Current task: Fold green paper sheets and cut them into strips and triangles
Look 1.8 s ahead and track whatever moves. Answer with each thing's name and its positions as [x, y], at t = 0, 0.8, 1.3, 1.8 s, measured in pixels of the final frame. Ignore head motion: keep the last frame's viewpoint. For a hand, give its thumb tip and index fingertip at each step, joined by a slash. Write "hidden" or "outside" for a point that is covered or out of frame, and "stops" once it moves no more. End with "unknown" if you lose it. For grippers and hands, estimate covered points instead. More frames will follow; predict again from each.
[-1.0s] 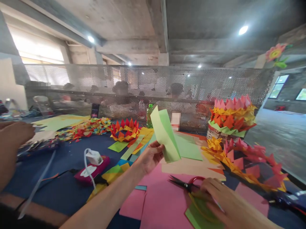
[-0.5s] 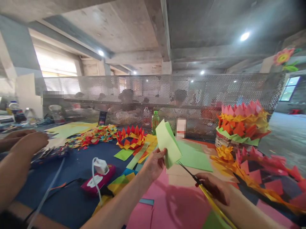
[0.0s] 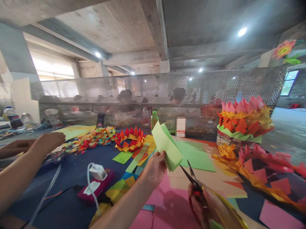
scissors with red and yellow handles: [197, 186] [202, 181] [200, 183] [203, 184]
folded light green paper: [167, 146] [174, 148] [172, 145] [168, 145]
left hand: [167, 151]/[166, 149] [177, 159]/[171, 146] [175, 159]/[173, 152] [174, 160]/[171, 156]
right hand: [201, 189]/[191, 196] [206, 184]/[191, 184] [195, 191]/[195, 184] [202, 194]/[202, 199]

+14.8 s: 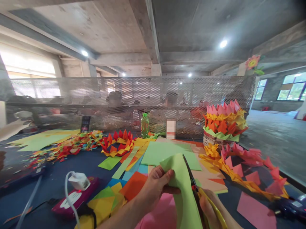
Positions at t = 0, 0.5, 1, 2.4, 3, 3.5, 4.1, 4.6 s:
folded light green paper: [183, 188] [184, 189] [185, 190] [178, 193] [183, 192] [182, 190] stops
left hand: [174, 170]/[179, 167] [178, 174]/[182, 172] [178, 175]/[183, 174] [174, 168]/[174, 174] [175, 172]/[168, 176] [173, 169]/[169, 174] [171, 166]/[171, 172] [182, 180]/[174, 172]

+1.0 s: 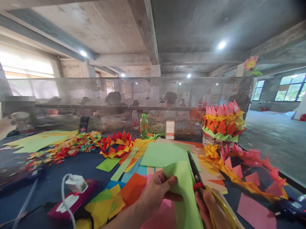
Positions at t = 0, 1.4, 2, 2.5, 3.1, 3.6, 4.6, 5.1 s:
folded light green paper: [185, 192] [178, 195] [183, 194] [182, 192] [181, 190] [182, 191] [176, 188] [179, 189]
left hand: [178, 177]/[183, 176] [174, 170]/[174, 176] [175, 173]/[167, 178] [173, 170]/[168, 175] [171, 167]/[171, 174] [182, 182]/[174, 174] [172, 169]/[168, 172] [172, 170]/[170, 174]

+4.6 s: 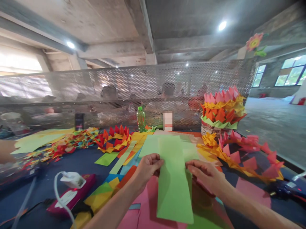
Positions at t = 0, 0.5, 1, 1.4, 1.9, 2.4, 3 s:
folded light green paper: [174, 178] [176, 178] [185, 179] [183, 176] [179, 171] [172, 173] [149, 152]
left hand: [168, 160]/[165, 163] [169, 161]/[167, 165] [196, 212]/[187, 167] [177, 181]/[178, 159] [168, 165]/[164, 149] [173, 165]/[174, 162] [148, 143]/[148, 142]
right hand: [188, 166]/[187, 172] [187, 173]/[189, 178] [186, 190]/[180, 179] [186, 173]/[183, 171] [189, 169]/[186, 169] [189, 185]/[179, 173] [190, 179]/[181, 170]

